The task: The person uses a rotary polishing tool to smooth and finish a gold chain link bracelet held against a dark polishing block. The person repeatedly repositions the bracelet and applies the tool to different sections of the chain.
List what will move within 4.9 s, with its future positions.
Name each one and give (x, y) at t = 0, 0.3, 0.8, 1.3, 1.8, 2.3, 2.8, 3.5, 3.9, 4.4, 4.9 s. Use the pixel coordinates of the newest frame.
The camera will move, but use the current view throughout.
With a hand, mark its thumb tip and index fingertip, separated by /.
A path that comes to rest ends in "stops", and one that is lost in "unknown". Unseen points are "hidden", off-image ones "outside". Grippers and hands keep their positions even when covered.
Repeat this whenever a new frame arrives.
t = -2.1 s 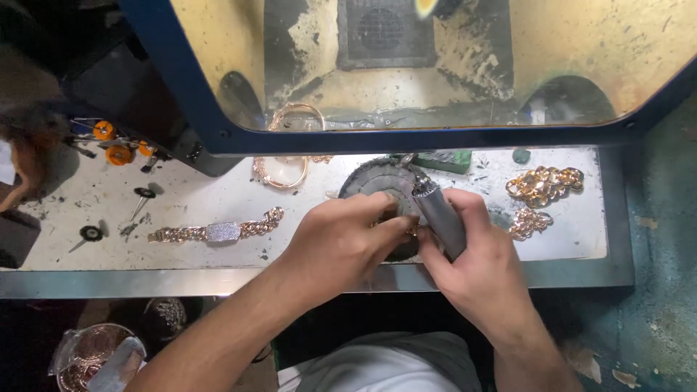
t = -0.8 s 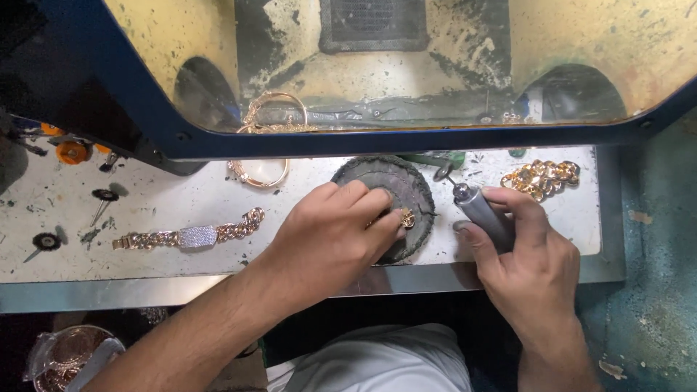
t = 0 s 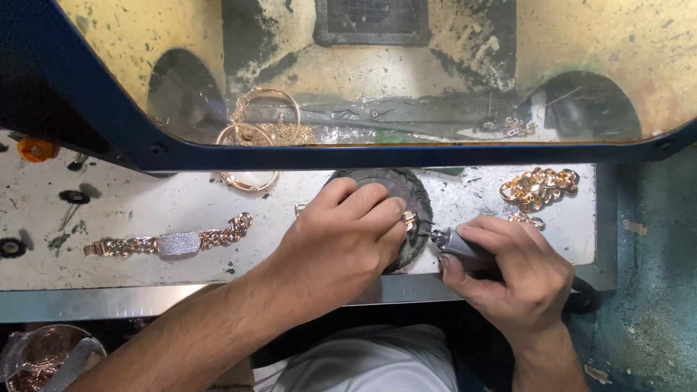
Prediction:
gray rotary polishing tool: (470, 250) (469, 249) (468, 249) (490, 225) (455, 230) (456, 238) (480, 237) (465, 247) (463, 250) (465, 250) (508, 232)
gold chain link bracelet: (406, 221) (405, 221) (406, 221) (405, 231) (399, 231) (399, 237) (396, 234) (402, 231) (402, 233) (404, 233) (401, 227)
left hand: (399, 218)/(376, 239) (400, 217)/(378, 234) (400, 214)/(377, 238) (380, 227)/(407, 219) (388, 220)/(375, 230) (398, 242)/(390, 231) (385, 225)/(393, 230) (379, 216)/(380, 233) (385, 217)/(385, 231) (386, 220)/(389, 232) (397, 231)/(389, 224)
right hand: (444, 249)/(466, 229) (443, 251)/(466, 232) (443, 251)/(466, 232) (447, 231)/(472, 172) (420, 246)/(430, 172) (420, 243)/(431, 172) (461, 241)/(484, 214) (442, 251)/(458, 225) (444, 255)/(457, 226) (442, 254)/(458, 230) (469, 228)/(496, 203)

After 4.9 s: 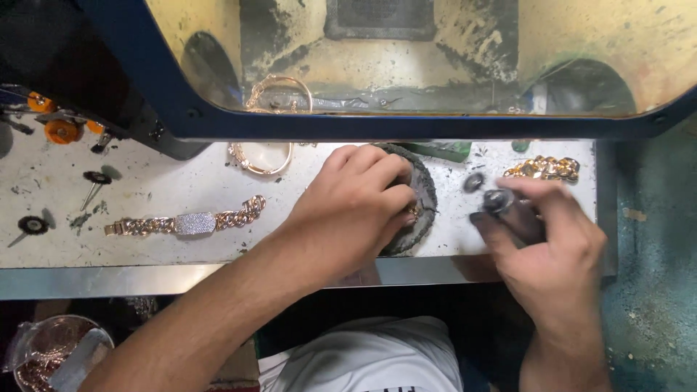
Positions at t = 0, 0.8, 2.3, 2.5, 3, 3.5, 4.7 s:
gray rotary polishing tool: (514, 216) (482, 232) (501, 209) (489, 228) (478, 233) (476, 231) (471, 234)
gold chain link bracelet: (412, 211) (399, 227) (413, 220) (415, 217) (416, 219) (416, 217) (408, 220)
left hand: (407, 216)/(400, 208) (430, 252)/(427, 230) (397, 217)/(404, 214) (402, 218)/(400, 212) (406, 214)/(391, 211) (397, 224)/(392, 214) (383, 219)/(385, 217)
right hand: (477, 213)/(502, 188) (440, 234)/(465, 206) (474, 215)/(501, 191) (466, 232)/(494, 211) (448, 237)/(472, 213) (448, 233)/(472, 209) (442, 236)/(464, 213)

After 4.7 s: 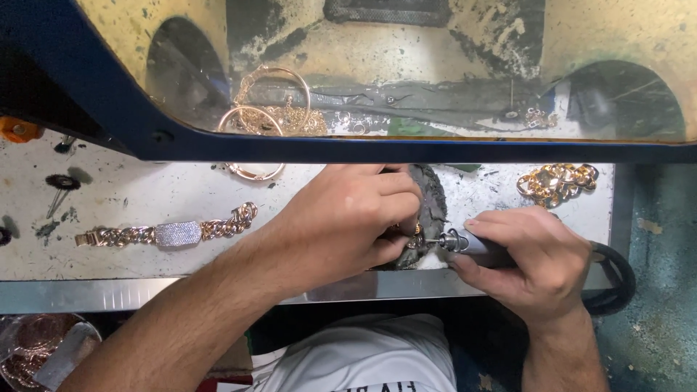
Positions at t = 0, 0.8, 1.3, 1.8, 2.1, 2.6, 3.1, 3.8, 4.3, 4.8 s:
gray rotary polishing tool: (481, 248) (499, 241) (478, 219) (469, 218) (472, 213) (467, 214) (462, 221) (510, 211) (493, 245) (484, 253)
gold chain link bracelet: (415, 234) (417, 232) (429, 229) (420, 224) (421, 222) (417, 225) (415, 229) (417, 222) (422, 220) (425, 219)
left hand: (387, 231)/(390, 232) (404, 228)/(392, 225) (414, 225)/(403, 226) (412, 221)/(387, 232) (416, 218)/(387, 234) (416, 230)/(379, 240) (402, 235)/(416, 228) (413, 219)/(399, 234) (406, 220)/(397, 230) (406, 216)/(394, 231)
right hand: (449, 249)/(474, 225) (452, 249)/(486, 213) (439, 237)/(458, 179) (429, 237)/(449, 170) (437, 230)/(459, 164) (435, 225)/(476, 160) (434, 235)/(467, 157) (485, 208)/(521, 185) (475, 247)/(497, 226) (458, 248)/(484, 234)

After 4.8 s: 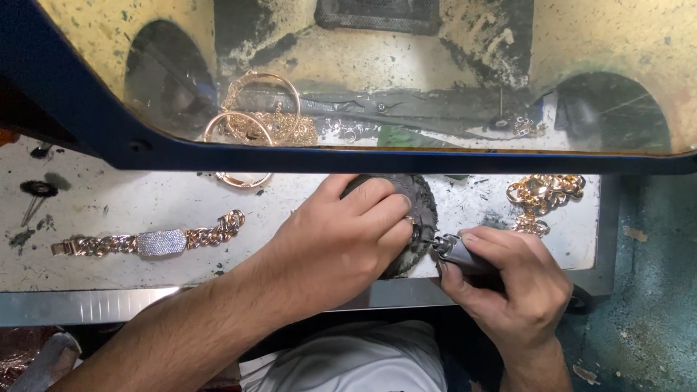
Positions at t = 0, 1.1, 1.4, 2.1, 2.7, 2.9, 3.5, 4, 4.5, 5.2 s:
gray rotary polishing tool: (470, 260) (486, 254) (476, 255) (476, 246) (475, 244) (481, 244) (492, 263) (483, 255) (505, 248) (499, 252)
gold chain link bracelet: (412, 226) (395, 210) (410, 234) (413, 229) (415, 225) (411, 216) (426, 238) (419, 242) (410, 234) (392, 232)
left hand: (393, 223)/(381, 239) (384, 227)/(411, 227) (406, 216)/(390, 239) (406, 217)/(393, 231) (403, 198)/(384, 221) (405, 223)/(408, 211) (429, 250)/(431, 238) (427, 263)/(429, 242) (416, 263)/(431, 232) (414, 258)/(425, 244)
right hand: (445, 256)/(470, 241) (443, 261)/(479, 232) (441, 256)/(469, 231) (443, 252)/(470, 226) (442, 250)/(469, 224) (447, 247)/(472, 223) (440, 272)/(477, 205) (424, 267)/(455, 218) (461, 251)/(485, 208) (437, 257)/(460, 213)

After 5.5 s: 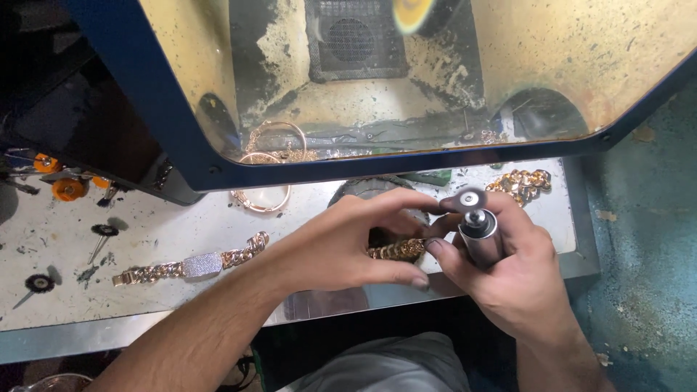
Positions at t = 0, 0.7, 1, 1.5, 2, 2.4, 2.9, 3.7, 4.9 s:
gray rotary polishing tool: (480, 237) (481, 215) (471, 203) (483, 221) (464, 239) (466, 241) (464, 238) (463, 240) (447, 208)
gold chain link bracelet: (397, 250) (401, 228) (400, 225) (405, 229) (405, 229) (408, 229) (407, 230) (410, 230) (395, 223)
left hand: (424, 287)/(444, 206) (396, 234)/(381, 232) (392, 229)/(385, 223) (402, 231)/(405, 225) (399, 230)/(406, 220) (390, 228)/(388, 231) (394, 233)/(399, 227) (390, 229)/(378, 233) (399, 229)/(410, 206)
right hand: (434, 246)/(454, 204) (460, 218)/(488, 195) (454, 209)/(478, 186) (459, 230)/(479, 204) (438, 246)/(453, 219) (440, 249)/(454, 222) (438, 247)/(453, 221) (439, 249)/(455, 221) (421, 225)/(449, 186)

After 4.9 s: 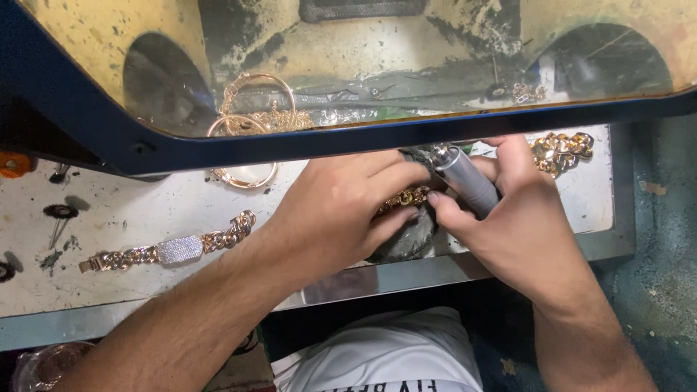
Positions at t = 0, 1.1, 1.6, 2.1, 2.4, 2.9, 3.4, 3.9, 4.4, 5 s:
gray rotary polishing tool: (467, 182) (511, 177) (490, 232) (499, 225) (485, 229) (479, 230) (482, 220) (481, 220) (481, 219) (536, 213)
gold chain link bracelet: (404, 199) (422, 204) (425, 206) (416, 211) stops
left hand: (409, 208)/(424, 182) (402, 206)/(390, 206) (400, 204)/(391, 210) (396, 211)/(387, 210) (400, 203)/(392, 210) (395, 198)/(381, 211) (400, 193)/(400, 213) (404, 202)/(390, 214) (409, 203)/(389, 211) (402, 202)/(400, 199)
right hand: (435, 201)/(471, 154) (488, 176)/(519, 150) (466, 239)/(485, 214) (466, 242)/(495, 207) (467, 234)/(488, 212) (454, 233)/(477, 208) (452, 230)/(473, 198) (452, 230)/(471, 200) (454, 229)/(471, 198) (488, 213)/(525, 185)

